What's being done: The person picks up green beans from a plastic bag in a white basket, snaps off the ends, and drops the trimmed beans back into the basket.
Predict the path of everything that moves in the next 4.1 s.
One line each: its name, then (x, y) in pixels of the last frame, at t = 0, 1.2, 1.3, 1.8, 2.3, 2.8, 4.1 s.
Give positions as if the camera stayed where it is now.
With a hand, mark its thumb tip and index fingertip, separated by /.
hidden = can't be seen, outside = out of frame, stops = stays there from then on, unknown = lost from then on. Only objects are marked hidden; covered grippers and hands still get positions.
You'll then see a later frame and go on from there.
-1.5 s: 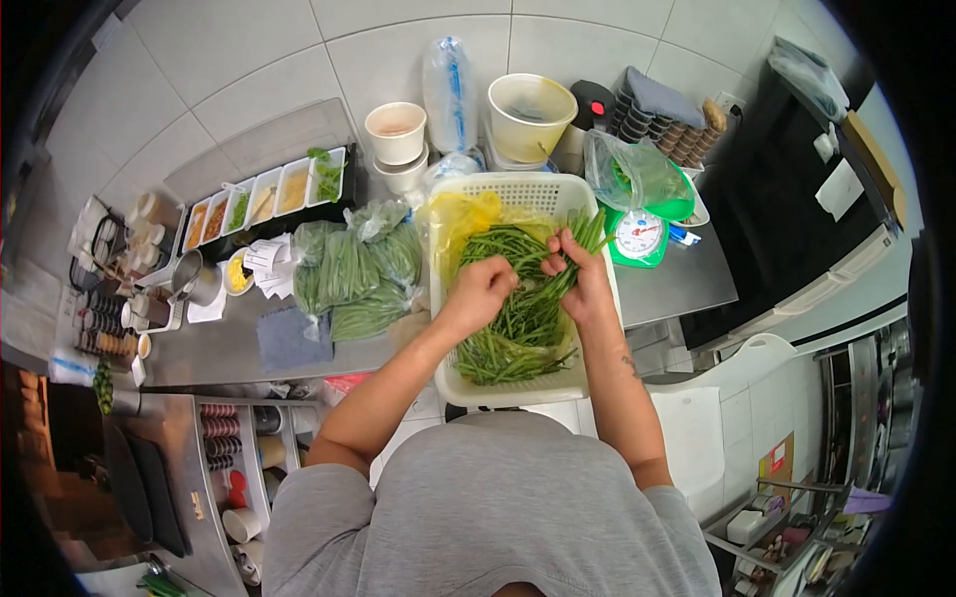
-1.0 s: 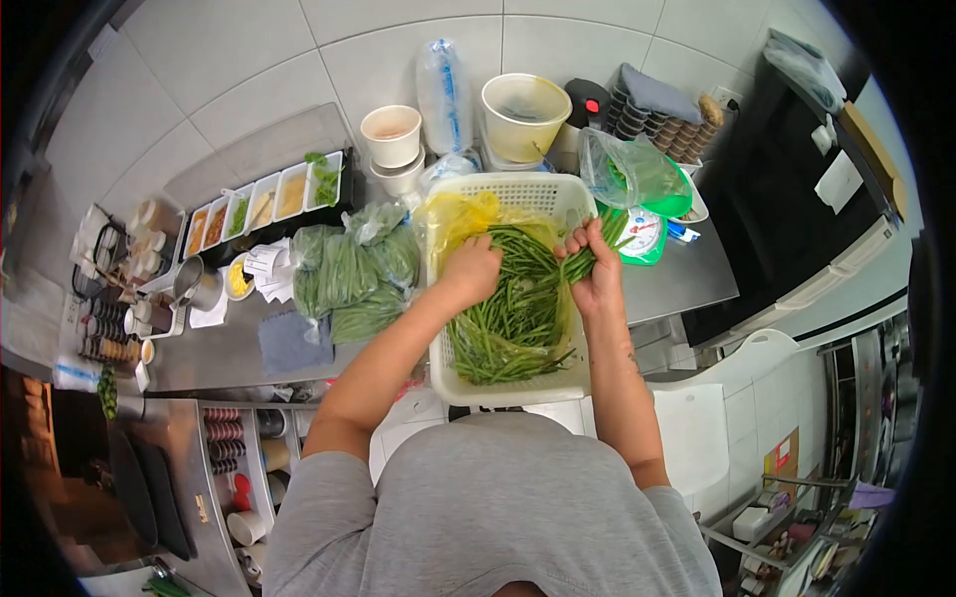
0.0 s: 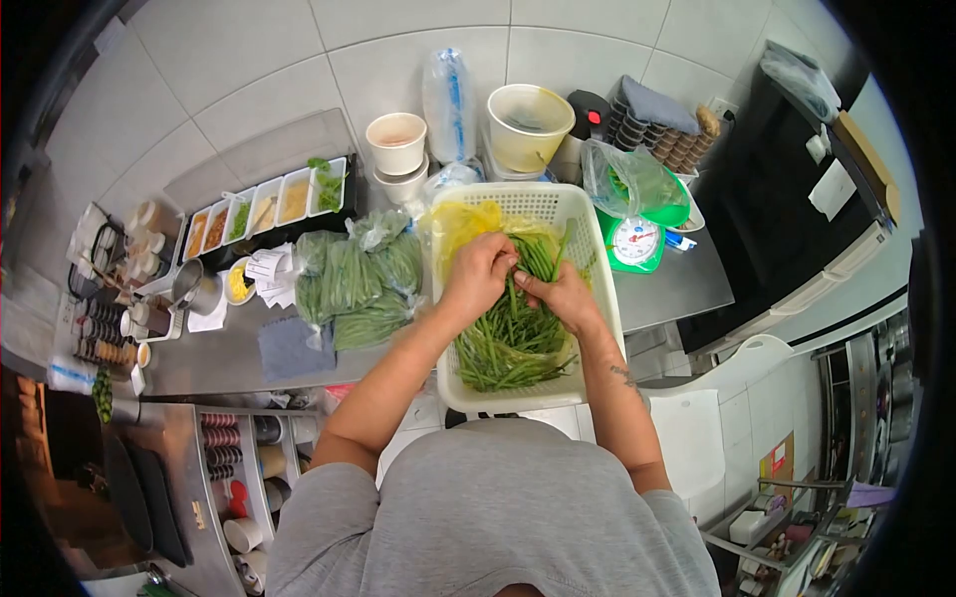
bunch of green beans: (541, 266) (567, 258) (569, 258) (577, 254) (568, 256) stops
left hand: (510, 258)/(507, 255) (512, 273)/(508, 282) (512, 282)/(507, 293) (523, 301)/(518, 306) (506, 261)/(509, 251) (532, 269)/(525, 273) (500, 279)/(499, 271)
right hand: (515, 277)/(514, 270) (550, 256)/(529, 250) (554, 252)/(536, 248) (565, 245)/(552, 244) (555, 243)/(538, 239) (549, 250)/(533, 249) (538, 256)/(536, 255)

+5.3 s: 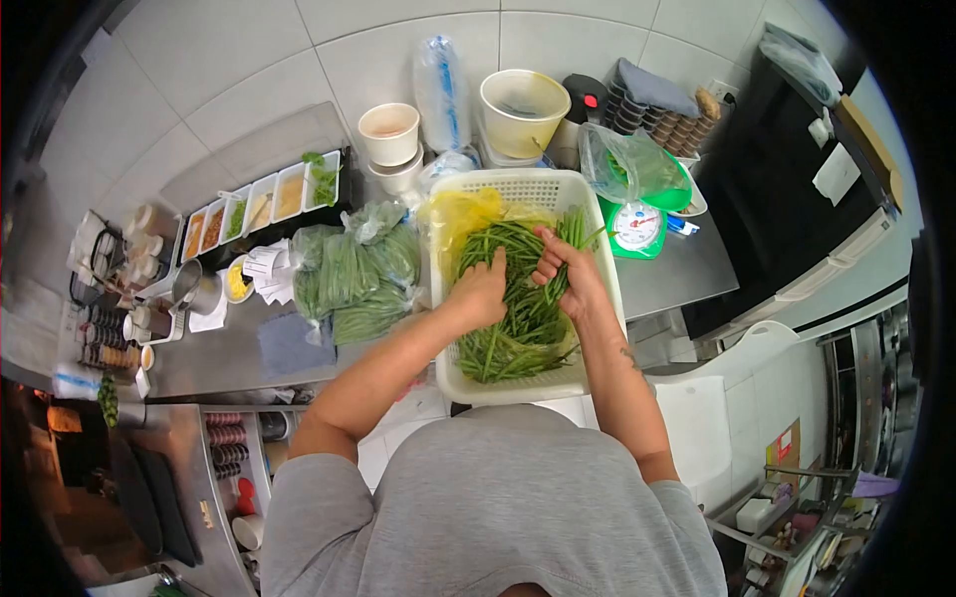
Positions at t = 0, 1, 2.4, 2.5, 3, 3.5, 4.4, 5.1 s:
bunch of green beans: (568, 248) (575, 257) (551, 262) (547, 264) (580, 241) (573, 242) (588, 238) (545, 246)
left hand: (492, 301)/(494, 253) (507, 266)/(518, 259) (501, 244)/(499, 243) (506, 244)/(504, 244) (529, 279)/(529, 278) (531, 279)/(535, 277) (486, 250)/(499, 242) (509, 255)/(513, 251)
right hand: (546, 233)/(541, 234) (554, 244)/(540, 242) (525, 269)/(522, 265) (522, 276)/(519, 268) (564, 225)/(554, 225) (554, 228)/(548, 227) (570, 223)/(568, 223) (528, 265)/(531, 251)

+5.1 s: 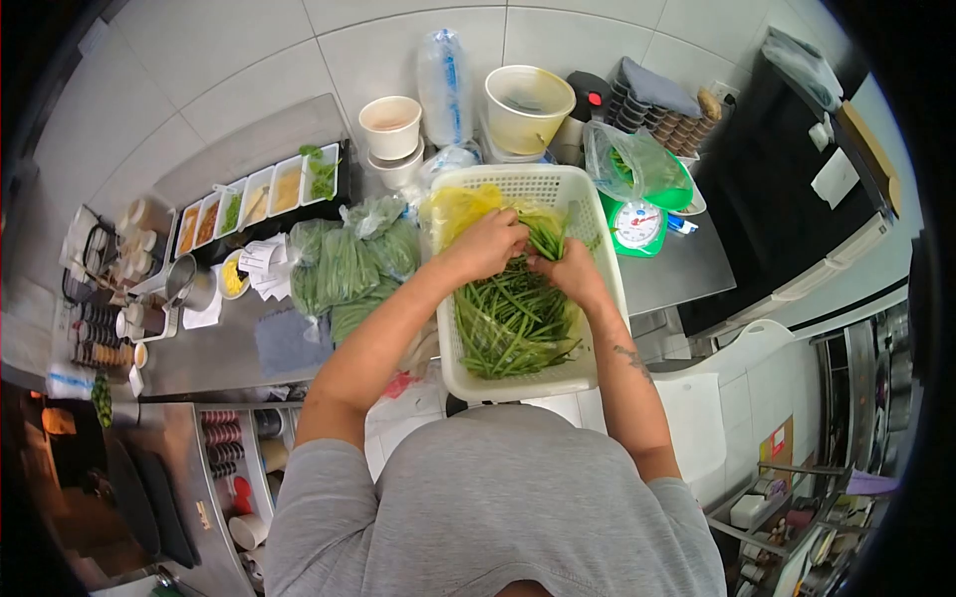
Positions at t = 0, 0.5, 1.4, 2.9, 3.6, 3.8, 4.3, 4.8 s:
bunch of green beans: (548, 243) (565, 243) (538, 252) (547, 250) (589, 241) (594, 241) (600, 241) (578, 245)
left hand: (513, 251)/(517, 247) (502, 205)/(505, 211) (487, 281)/(493, 276) (495, 277)/(493, 273) (520, 252)/(520, 252) (531, 271)/(528, 275) (529, 314)/(500, 301) (519, 254)/(512, 252)
right hand: (531, 262)/(534, 247) (541, 242)/(541, 239) (518, 268)/(523, 257) (527, 260)/(528, 249) (583, 221)/(572, 220) (590, 219)/(578, 216) (594, 218)/(585, 218) (552, 237)/(554, 230)

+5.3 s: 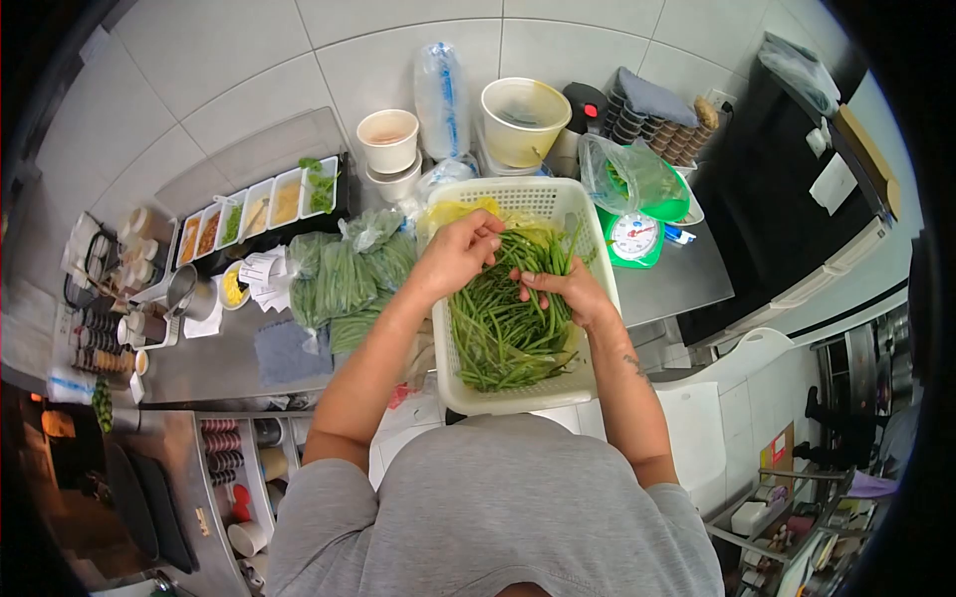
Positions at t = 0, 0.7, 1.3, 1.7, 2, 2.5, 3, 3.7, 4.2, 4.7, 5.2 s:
bunch of green beans: (547, 269) (545, 269) (543, 267) (572, 263) (585, 256) (587, 259) (590, 259) (586, 252) (543, 266) stops
left hand: (498, 240)/(501, 235) (512, 262)/(512, 261) (510, 263)/(511, 262) (513, 223)/(513, 239) (535, 294)/(534, 298) (536, 287)/(538, 294) (514, 280)/(515, 286) (536, 311)/(537, 296) (515, 252)/(517, 244) (511, 252)/(513, 244) (498, 256)/(498, 251)
right hand: (524, 277)/(518, 263) (526, 282)/(524, 270) (524, 277)/(525, 273) (557, 256)/(545, 261) (584, 240)/(570, 247) (578, 253)/(563, 252) (579, 246)/(566, 245) (573, 236)/(574, 235) (518, 274)/(516, 258) (521, 285)/(517, 274) (521, 289)/(520, 279)

